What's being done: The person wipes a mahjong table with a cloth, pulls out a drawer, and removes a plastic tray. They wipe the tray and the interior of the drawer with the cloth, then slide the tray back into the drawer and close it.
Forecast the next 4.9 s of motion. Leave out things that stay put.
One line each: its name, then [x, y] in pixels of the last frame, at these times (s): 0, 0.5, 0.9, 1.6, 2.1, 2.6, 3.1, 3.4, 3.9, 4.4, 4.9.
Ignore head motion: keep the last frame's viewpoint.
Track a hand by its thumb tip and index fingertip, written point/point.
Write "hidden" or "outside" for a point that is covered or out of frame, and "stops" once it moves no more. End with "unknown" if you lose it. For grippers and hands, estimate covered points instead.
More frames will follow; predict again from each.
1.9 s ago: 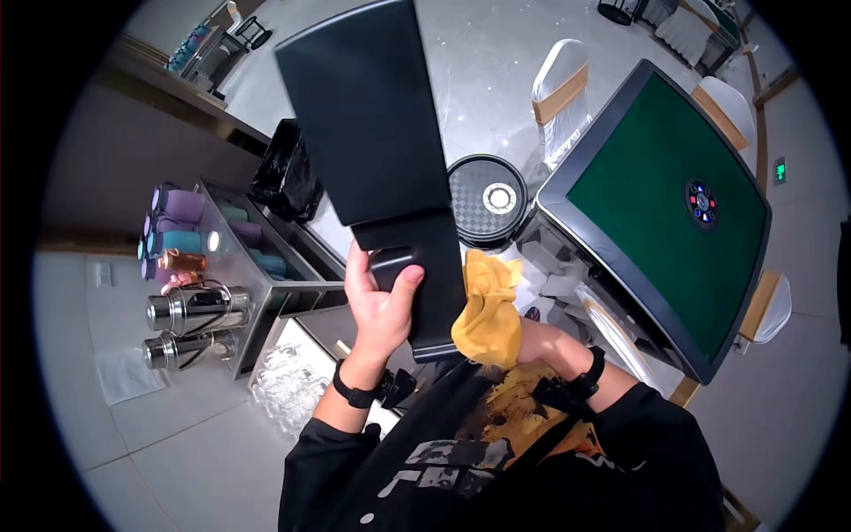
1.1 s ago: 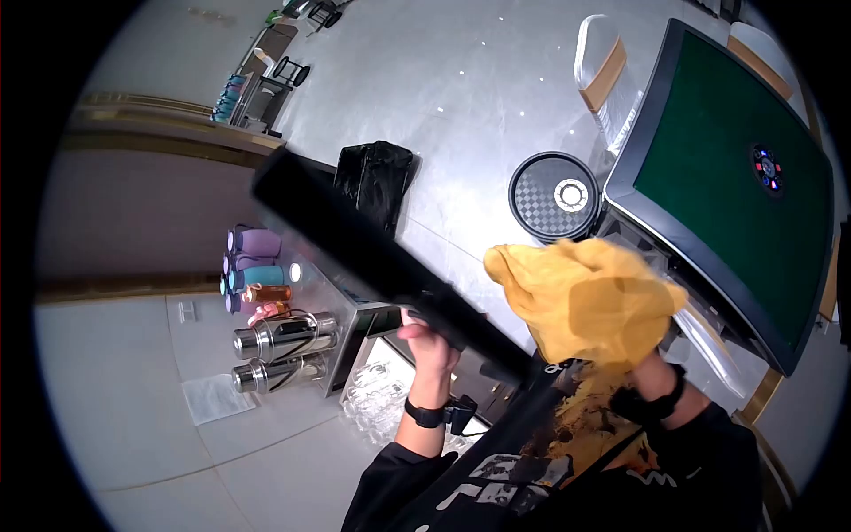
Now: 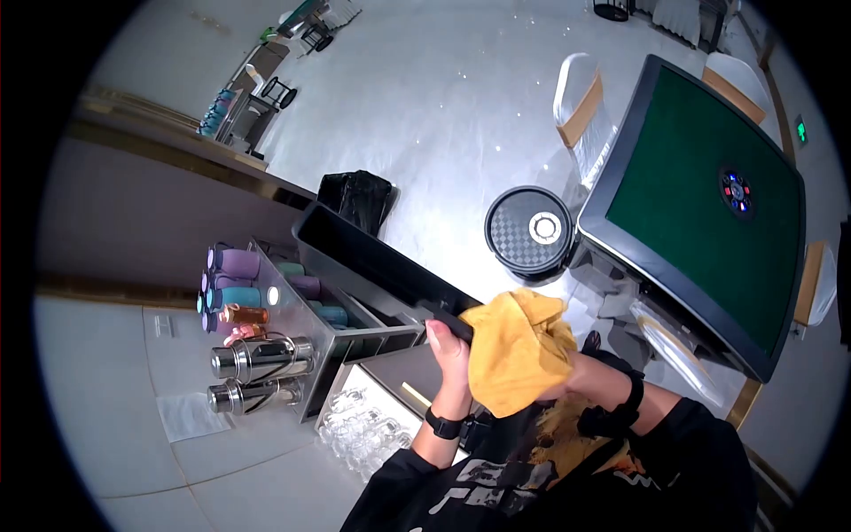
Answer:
yellow cloth: [517, 350] [518, 343] [629, 265] [609, 310] [600, 346] [578, 348] [571, 312] [529, 347] [605, 264] [675, 266] [640, 368]
long black plastic tray: [406, 283] [396, 263] [546, 280] [494, 284] [530, 355] [521, 356] [463, 268] [489, 196] [546, 275] [595, 302] [628, 242]
left hand: [446, 332]/[462, 307] [428, 312]/[435, 312] [530, 333]/[518, 308] [495, 322]/[473, 299] [531, 378]/[522, 341] [521, 373]/[512, 347] [476, 297]/[473, 279] [498, 289]/[478, 268] [529, 342]/[504, 307] [549, 374]/[555, 336] [629, 295]/[621, 279]
right hand: [528, 391]/[503, 351] [511, 385]/[492, 349] [601, 274]/[591, 256] [597, 312]/[589, 307] [583, 375]/[572, 359] [570, 397]/[578, 370] [555, 330]/[574, 308] [521, 328]/[533, 313] [567, 301]/[574, 274] [703, 220]/[678, 205] [629, 354]/[635, 326]

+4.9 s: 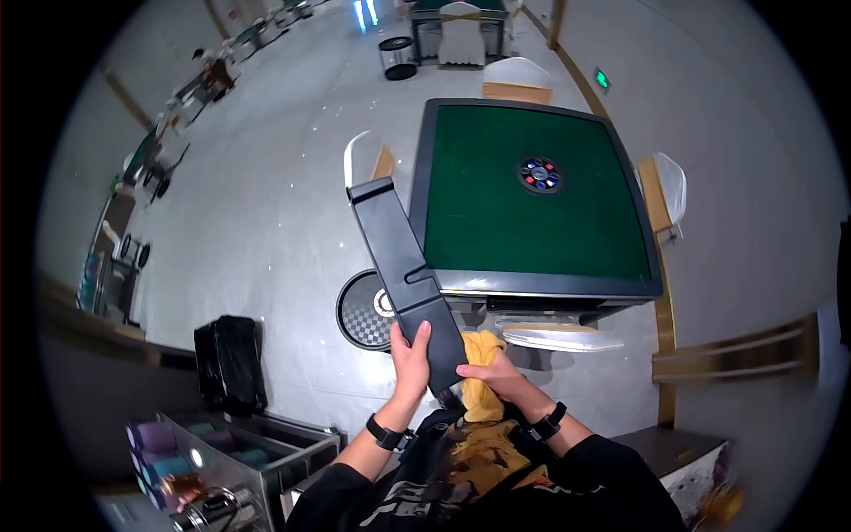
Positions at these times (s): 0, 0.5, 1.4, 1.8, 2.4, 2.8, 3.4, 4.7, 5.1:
yellow cloth: [481, 372] [630, 377] [649, 336] [643, 325] [654, 317] [687, 309] [724, 295] [695, 187] [694, 182]
long black plastic tray: [408, 286] [568, 336] [548, 310] [550, 313] hidden hidden hidden hidden hidden
black table drawer: [532, 305] [532, 305] [532, 305] [546, 316] hidden hidden hidden hidden hidden
left hand: [426, 326]/[420, 316] [534, 320]/[540, 318] [534, 318]/[536, 319] [536, 318]/[537, 319] [534, 294]/[537, 293] [635, 277]/[637, 278] [688, 240]/[677, 228] [690, 200]/[680, 192] [657, 203]/[643, 193]
right hand: [460, 368]/[458, 344] [619, 386]/[610, 369] [654, 317]/[649, 319] [646, 308]/[640, 311] [656, 301]/[650, 304] [689, 302]/[686, 299] [723, 284]/[719, 285] [685, 174]/[686, 179] [686, 174]/[683, 176]

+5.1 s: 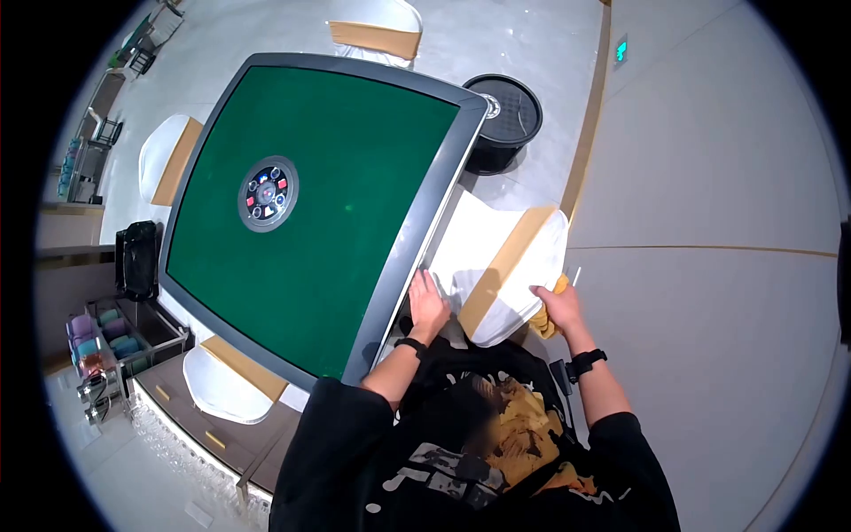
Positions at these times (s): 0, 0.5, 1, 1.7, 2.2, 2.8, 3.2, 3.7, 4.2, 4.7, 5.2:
yellow cloth: [548, 314] [548, 312] [552, 314] [566, 312] [420, 445] [286, 507] [240, 514] outside outside outside outside
long black plastic tray: hidden [434, 256] [427, 259] [487, 276] [380, 417] [251, 493] [280, 520] outside outside outside outside
left hand: [443, 299]/[424, 272] [443, 285]/[425, 265] [426, 285]/[420, 279] [452, 326]/[451, 317] [342, 452]/[335, 435] [282, 509]/[264, 504] [287, 528]/[274, 521] outside/[276, 531] outside outside outside
right hand: [536, 291]/[541, 285] [536, 292]/[541, 287] [545, 305]/[541, 304] [577, 299]/[571, 291] [404, 425]/[401, 399] [257, 493]/[258, 486] outside/[256, 528] outside outside outside outside

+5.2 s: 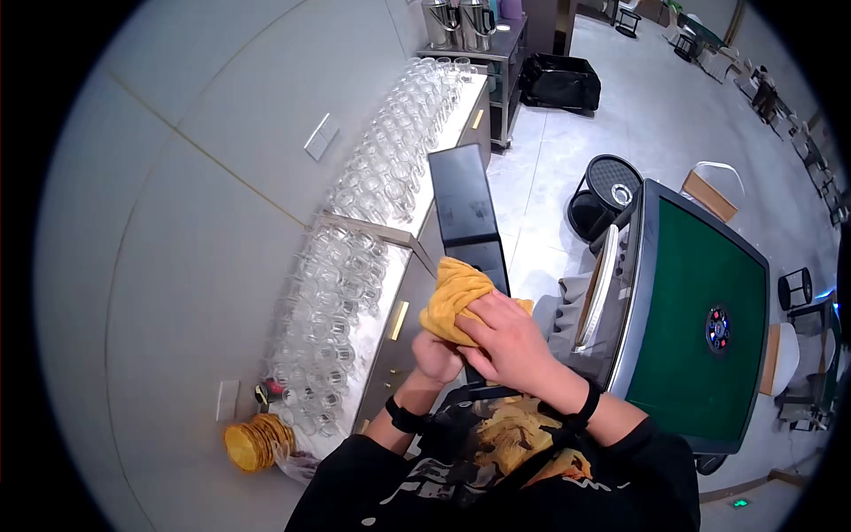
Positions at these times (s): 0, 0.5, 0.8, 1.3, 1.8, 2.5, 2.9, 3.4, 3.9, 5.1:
yellow cloth: [459, 302] [504, 347] [576, 318] [573, 270] [603, 268] [569, 271] [556, 291] [662, 387] [641, 455] [691, 447]
long black plastic tray: [472, 246] [452, 240] [473, 242] [547, 262] [533, 201] [597, 205] [629, 206] [716, 334] [733, 424] [706, 418]
left hand: [440, 312]/[465, 287] [454, 271]/[481, 270] [457, 256]/[496, 260] [539, 282]/[541, 268] [546, 251]/[503, 210] [569, 219]/[573, 192] [599, 210]/[606, 198] [683, 354]/[691, 332] [714, 444]/[725, 425] [679, 425]/[692, 403]
right hand: [474, 347]/[464, 324] [537, 384]/[533, 373] [589, 318]/[572, 304] [561, 278]/[558, 261] [599, 315]/[595, 283] [542, 270]/[537, 263] [556, 277]/[558, 263] [660, 385]/[655, 361] [642, 444]/[653, 421] [714, 429]/[712, 414]

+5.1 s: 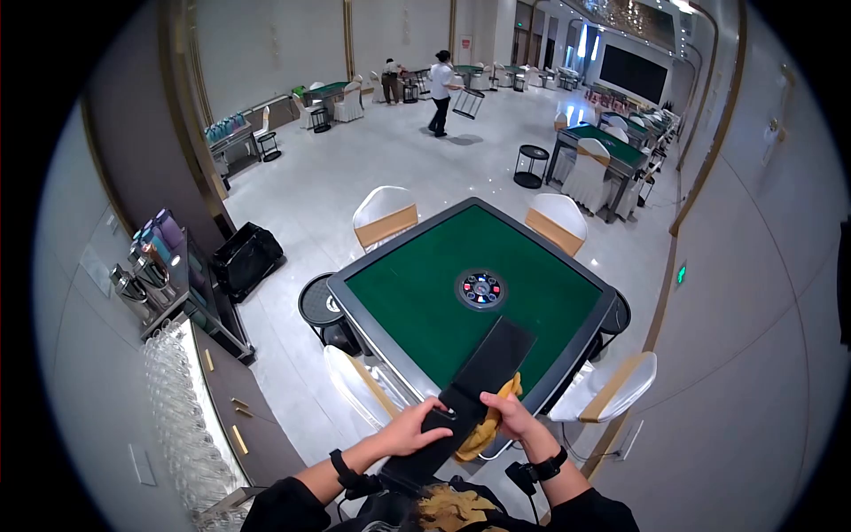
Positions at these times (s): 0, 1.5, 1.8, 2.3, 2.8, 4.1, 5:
yellow cloth: [487, 424] [501, 462] [532, 456] [588, 408] [584, 369] [403, 471] [227, 319]
long black plastic tray: [468, 399] [479, 424] [530, 425] [585, 382] [579, 367] hidden hidden
left hand: [450, 432]/[443, 409] [473, 429]/[476, 419] [529, 429]/[529, 416] [544, 419]/[544, 421] [522, 434]/[524, 436] [360, 483]/[364, 479] [224, 330]/[226, 329]
right hand: [483, 396]/[473, 388] [507, 433]/[501, 441] [543, 423]/[534, 426] [593, 380]/[593, 386] [579, 368]/[581, 375] [417, 475]/[410, 471] [236, 313]/[229, 309]

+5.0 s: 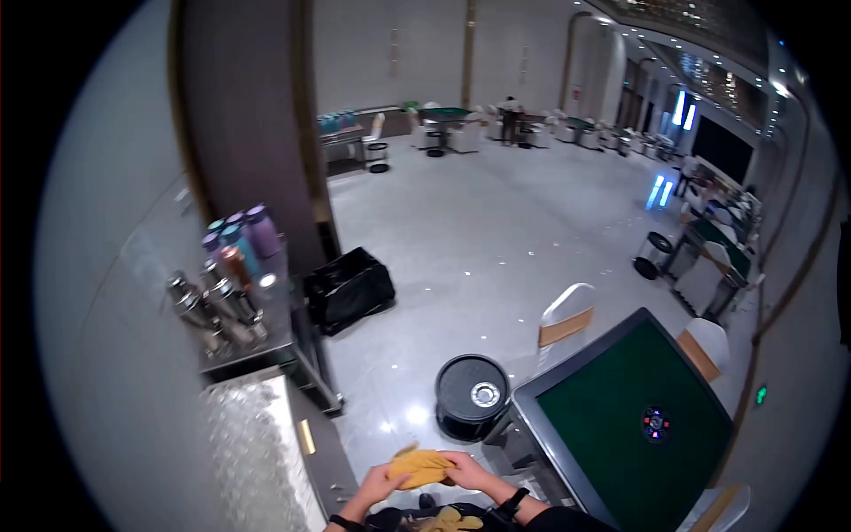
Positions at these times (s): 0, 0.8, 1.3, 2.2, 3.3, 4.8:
yellow cloth: [419, 467] [408, 284] [495, 214] [641, 222] [738, 302] [755, 351]
left hand: [410, 479]/[407, 472] [400, 296]/[408, 306] [497, 206]/[504, 214] [643, 216]/[646, 224] [743, 302]/[739, 308] [757, 354]/[753, 355]
right hand: [447, 468]/[431, 458] [433, 259]/[429, 259] [522, 220]/[524, 220] [644, 290]/[644, 293] [690, 351]/[687, 361] [692, 366]/[687, 374]

